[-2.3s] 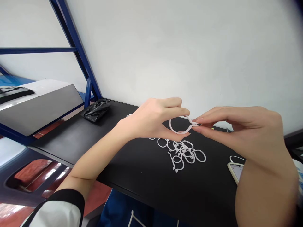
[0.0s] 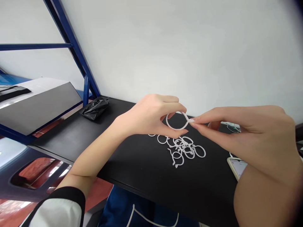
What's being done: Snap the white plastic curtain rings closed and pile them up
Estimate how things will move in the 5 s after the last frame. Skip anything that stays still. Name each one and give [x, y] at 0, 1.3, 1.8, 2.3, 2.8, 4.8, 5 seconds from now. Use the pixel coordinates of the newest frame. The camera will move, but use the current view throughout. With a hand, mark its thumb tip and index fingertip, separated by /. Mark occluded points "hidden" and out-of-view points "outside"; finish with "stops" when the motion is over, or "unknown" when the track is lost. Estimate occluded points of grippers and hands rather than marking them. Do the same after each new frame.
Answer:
white plastic curtain ring: [178, 120] [139, 120] hidden hidden hidden hidden hidden
white plastic curtain ring: [162, 139] [162, 139] [164, 134] [178, 117] hidden hidden [171, 188]
left hand: [184, 130]/[183, 118] [140, 128]/[142, 117] [151, 126]/[150, 114] [177, 130]/[169, 116] [173, 125]/[171, 117] [167, 110]/[163, 112] [179, 112]/[171, 114]
right hand: [200, 120]/[200, 130] [161, 135]/[161, 132] [162, 132]/[164, 132] [172, 113]/[174, 115] [181, 115]/[179, 117] unknown

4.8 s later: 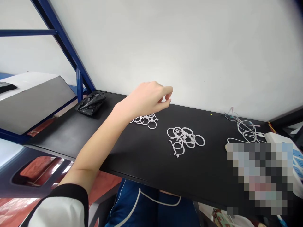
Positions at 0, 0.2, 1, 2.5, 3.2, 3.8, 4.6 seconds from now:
white plastic curtain ring: hidden [178, 173] [193, 86] [172, 93] [173, 93] [173, 97] [173, 96]
left hand: [168, 100]/[165, 103] [182, 100]/[174, 104] [211, 114]/[198, 78] [179, 94]/[172, 92] [181, 96]/[173, 93] [178, 99]/[173, 95] [179, 100]/[172, 94]

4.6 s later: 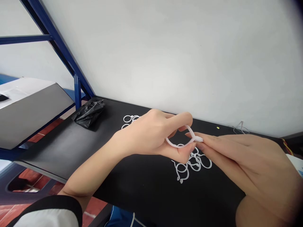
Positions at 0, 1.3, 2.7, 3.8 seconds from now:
white plastic curtain ring: [181, 136] [183, 124] [146, 121] hidden
white plastic curtain ring: hidden [175, 151] [175, 151] [188, 131]
left hand: [189, 145]/[181, 136] [189, 135]/[194, 124] [142, 131]/[145, 123] [149, 131]/[151, 119]
right hand: [204, 147]/[190, 152] [198, 142]/[192, 146] [172, 147]/[171, 142] [172, 117]/[189, 123]

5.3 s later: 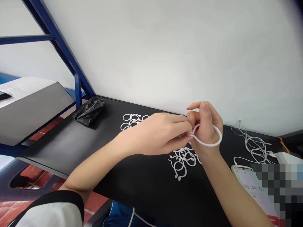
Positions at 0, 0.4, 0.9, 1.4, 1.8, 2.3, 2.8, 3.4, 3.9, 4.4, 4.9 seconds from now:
white plastic curtain ring: [207, 135] [213, 132] [210, 132] [203, 131] [208, 136] [209, 137] [208, 137] [208, 137] [207, 137] [209, 135] [212, 133]
left hand: [191, 138]/[184, 142] [194, 133]/[184, 132] [181, 130]/[180, 134] [183, 128]/[179, 131] [194, 136]/[178, 134] [189, 135]/[178, 137] [190, 135]/[176, 137] [185, 134]/[177, 136] [182, 132]/[173, 139] [187, 133]/[184, 133] [187, 132]/[185, 131]
right hand: [203, 101]/[189, 112] [197, 112]/[193, 118] [211, 154]/[199, 114] [194, 142]/[190, 116] [196, 139]/[193, 125] [194, 139]/[195, 128] [195, 137]/[196, 128] [195, 135]/[195, 128] [195, 134]/[194, 129] [195, 135]/[192, 122] [197, 135]/[197, 121]

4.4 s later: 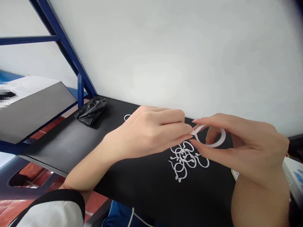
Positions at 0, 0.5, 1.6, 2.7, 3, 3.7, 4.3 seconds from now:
white plastic curtain ring: [210, 136] [212, 135] [208, 131] [206, 129] [207, 135] [205, 136] [205, 136]
left hand: [188, 134]/[186, 134] [188, 133]/[187, 132] [186, 129]/[184, 129] [193, 132]/[186, 126] [194, 135]/[180, 132] [194, 137]/[182, 132] [195, 137]/[183, 134]
right hand: [196, 136]/[194, 124] [198, 136]/[199, 123] [211, 132]/[217, 122] [212, 132]/[219, 123] [209, 128]/[214, 119] [207, 128]/[208, 120] [207, 129]/[206, 123]

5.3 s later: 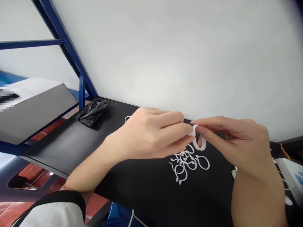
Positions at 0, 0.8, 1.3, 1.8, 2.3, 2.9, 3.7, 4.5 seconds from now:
white plastic curtain ring: [177, 150] [177, 150] [174, 146] [171, 135] [181, 133] [187, 133] [190, 133] [186, 132]
left hand: [190, 136]/[181, 135] [149, 121]/[150, 124] [150, 125]/[151, 128] [154, 125]/[154, 127] [180, 141]/[181, 120] [187, 139]/[183, 123] [194, 145]/[198, 115] [191, 142]/[183, 126]
right hand: [198, 130]/[192, 127] [176, 147]/[175, 140] [173, 144]/[173, 144] [171, 130]/[171, 132] [181, 125]/[181, 126] [184, 121]/[190, 122] [201, 117]/[200, 132] [214, 113]/[204, 128]

